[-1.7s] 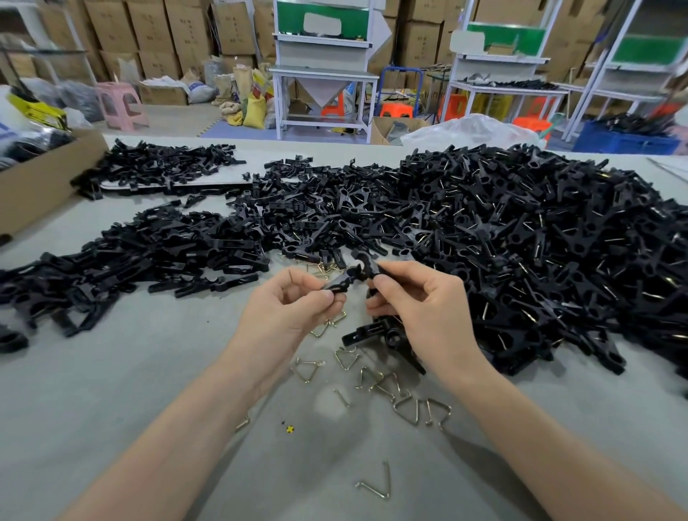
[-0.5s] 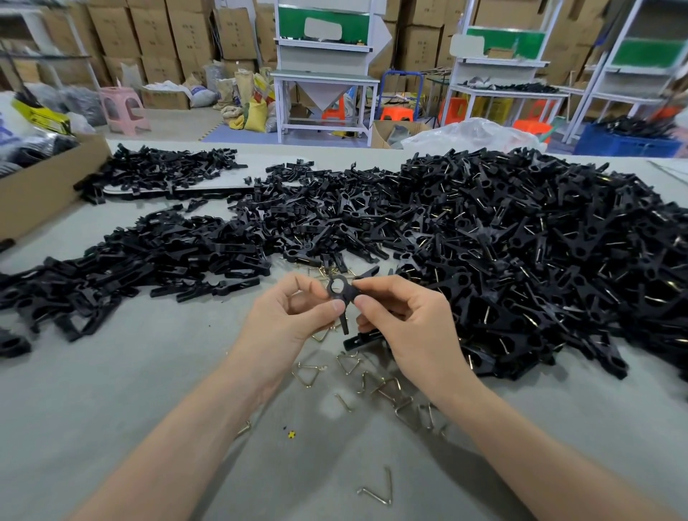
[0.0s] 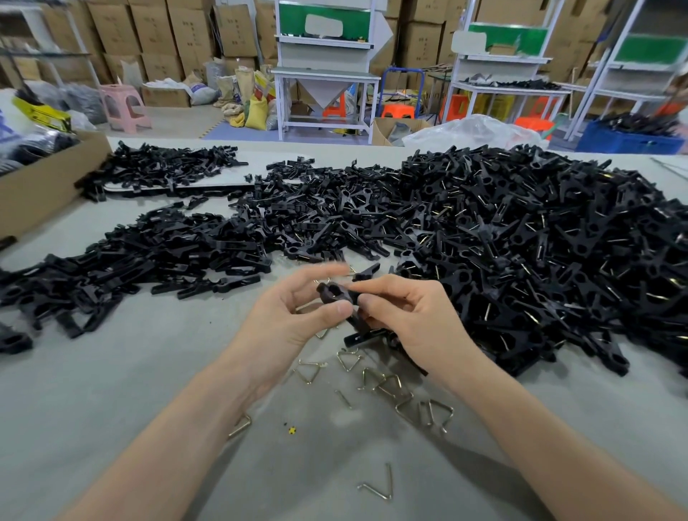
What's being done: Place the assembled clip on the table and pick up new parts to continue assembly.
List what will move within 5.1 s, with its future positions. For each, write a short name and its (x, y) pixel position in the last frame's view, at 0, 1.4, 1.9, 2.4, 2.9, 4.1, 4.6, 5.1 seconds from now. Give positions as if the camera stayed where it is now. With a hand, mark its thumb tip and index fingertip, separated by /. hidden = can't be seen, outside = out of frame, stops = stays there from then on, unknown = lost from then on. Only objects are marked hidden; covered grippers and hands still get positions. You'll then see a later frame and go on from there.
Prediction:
black plastic clip: (339, 298) (309, 275) (341, 285) (348, 292) (354, 298) (357, 296) (383, 270) hidden
metal wire spring: (372, 380) (369, 380) (382, 278) (366, 290) hidden hidden hidden hidden
left hand: (352, 312)/(352, 272) (323, 275)/(315, 262) (347, 301)/(342, 276) (354, 312)/(343, 287) (359, 316)/(349, 291) (354, 307)/(361, 281) (275, 266)/(256, 234) (259, 296)/(257, 287)
right hand: (360, 297)/(346, 284) (349, 386)/(367, 366) (389, 262)/(382, 270) (373, 282)/(366, 303) (370, 282)/(369, 310) (371, 296)/(330, 295) (389, 269)/(365, 258) (456, 255)/(494, 198)

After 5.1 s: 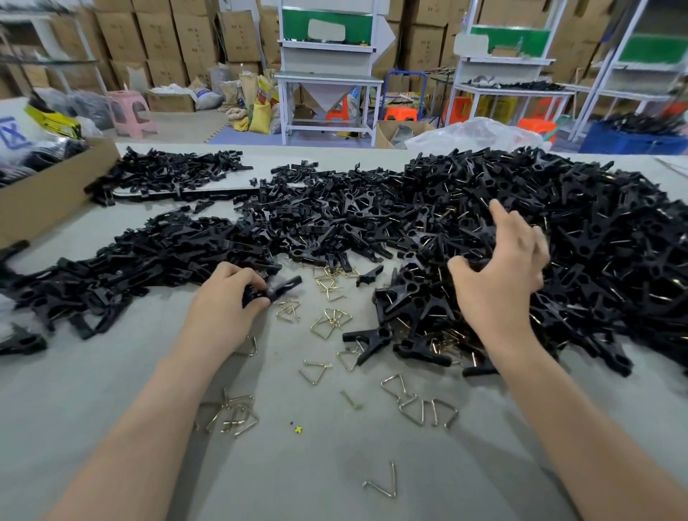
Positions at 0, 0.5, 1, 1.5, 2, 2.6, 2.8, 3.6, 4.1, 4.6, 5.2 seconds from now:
black plastic clip: (263, 292) (344, 305) (358, 303) (350, 291) (357, 289) (349, 287) (349, 289) (334, 290) (343, 291) (352, 299) (356, 302)
black plastic clip half: hidden hidden hidden (323, 296) (320, 378) stops
metal wire spring: (393, 386) (393, 386) (393, 386) (393, 386) (393, 386) (393, 386) (393, 386) (393, 386) (383, 340) (373, 296) (372, 295)
left hand: (264, 298)/(263, 290) (345, 311)/(349, 305) (346, 308)/(354, 295) (344, 305)/(345, 293) (338, 292)/(340, 289) (344, 301)/(351, 286) (346, 307)/(350, 292) (349, 304)/(344, 281) (353, 310)/(348, 281) (359, 318)/(353, 293) (364, 320)/(357, 301)
right hand: (459, 258)/(496, 201) (361, 310)/(343, 272) (366, 293)/(357, 285) (384, 275)/(362, 274) (364, 289)/(365, 290) (362, 296)/(356, 293) (359, 298)/(355, 294) (382, 375)/(389, 356) (377, 383)/(391, 368) (372, 286)/(367, 296) (377, 281)/(364, 291)

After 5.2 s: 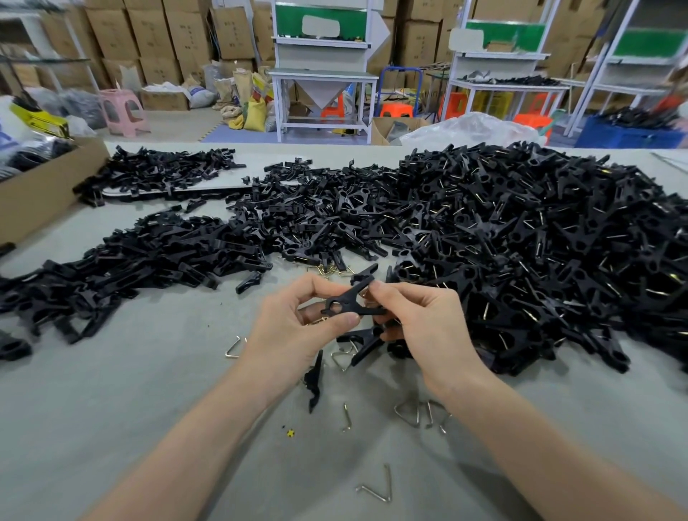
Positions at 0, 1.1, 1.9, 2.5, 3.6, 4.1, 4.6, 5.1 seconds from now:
left hand: (357, 320)/(350, 301) (347, 310)/(352, 280) (350, 317)/(353, 298) (344, 324)/(342, 311) (351, 322)/(347, 308) (361, 325)/(350, 308) (365, 320)/(349, 301) (354, 302)/(348, 288)
right hand: (370, 281)/(357, 291) (366, 289)/(347, 301) (355, 297)/(336, 300) (363, 296)/(370, 307) (360, 295)/(374, 311) (365, 287)/(338, 309) (356, 284)/(328, 318) (369, 271)/(329, 300)

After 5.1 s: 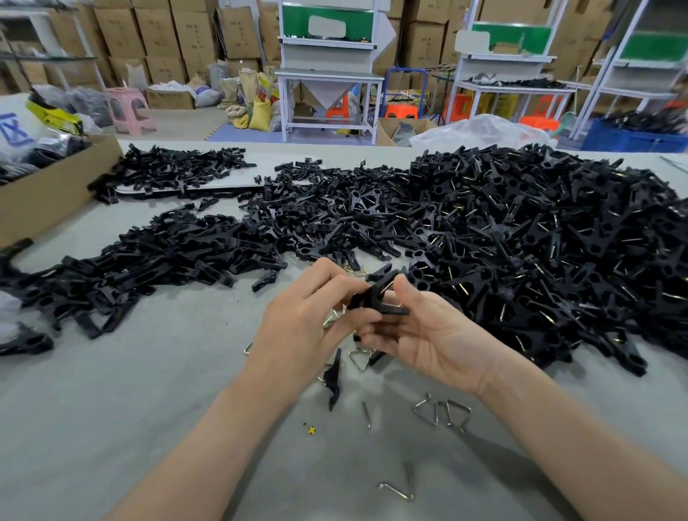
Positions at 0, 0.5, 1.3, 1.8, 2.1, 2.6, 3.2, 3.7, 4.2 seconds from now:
black plastic clip: hidden hidden hidden (279, 291) (308, 274) (377, 282) (372, 292) (373, 289) (368, 294)
left hand: (377, 301)/(369, 287) (374, 317)/(372, 291) (286, 290)/(282, 256) (269, 291)/(274, 278) (307, 278)/(315, 279) (368, 301)/(375, 305) (343, 288)/(342, 274) (355, 300)/(367, 294) (361, 304)/(365, 290)
right hand: (394, 271)/(352, 299) (374, 293)/(348, 309) (478, 260)/(507, 200) (431, 273)/(431, 225) (377, 295)/(372, 262) (375, 293)/(358, 288) (378, 292)/(364, 282) (378, 291)/(366, 284) (371, 297)/(355, 281)

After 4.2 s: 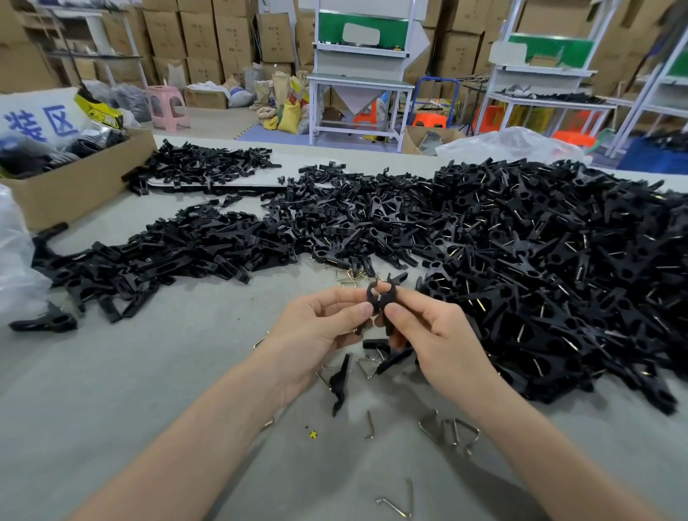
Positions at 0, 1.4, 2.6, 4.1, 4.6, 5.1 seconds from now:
black plastic clip: (381, 302) (353, 290) (379, 303) (394, 302) (400, 295) (434, 276)
metal wire spring: (432, 426) (423, 428) (404, 305) hidden hidden hidden
left hand: (372, 311)/(378, 298) (356, 293)/(352, 284) (379, 325)/(372, 298) (394, 316)/(395, 293) (347, 278)/(356, 254) (293, 275)/(300, 253)
right hand: (384, 305)/(369, 288) (424, 445)/(417, 414) (408, 302)/(404, 293) (407, 287)/(365, 296) (408, 293)/(379, 281) (441, 271)/(415, 257)

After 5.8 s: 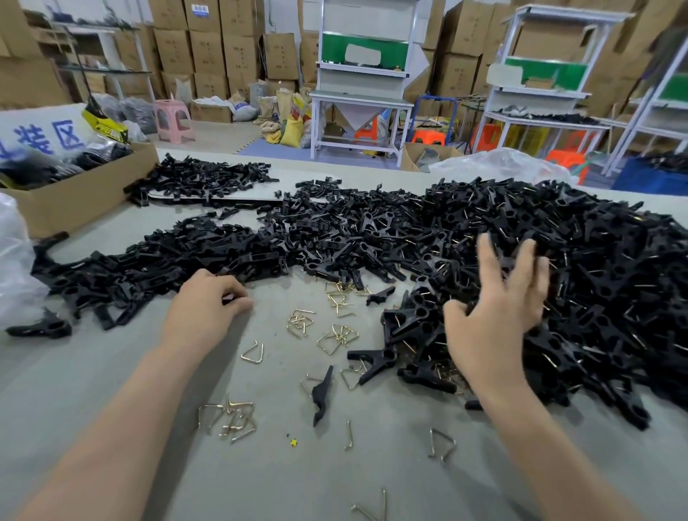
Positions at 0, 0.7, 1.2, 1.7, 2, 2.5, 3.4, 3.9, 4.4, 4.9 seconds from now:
black plastic clip: (229, 297) (355, 304) (365, 316) (365, 319) (366, 319) (364, 328) (347, 312) (353, 303) (364, 318) (365, 320)
metal wire spring: (442, 443) (442, 443) (442, 443) (442, 443) (442, 443) (442, 443) (412, 353) (396, 306) (385, 319) (380, 322)
left hand: (249, 295)/(246, 294) (343, 315)/(355, 281) (347, 314)/(366, 300) (359, 321)/(345, 269) (360, 324)/(353, 276) (365, 336)/(375, 294) (345, 317)/(343, 304) (357, 323)/(350, 296) (368, 340)/(362, 311) (366, 341)/(361, 315)
right hand: (459, 301)/(483, 234) (370, 311)/(362, 299) (383, 314)/(372, 304) (375, 318)/(369, 323) (376, 319)/(368, 322) (370, 325)/(378, 333) (402, 404)/(423, 401) (400, 297)/(397, 325) (384, 313)/(397, 347) (382, 315)/(398, 353)

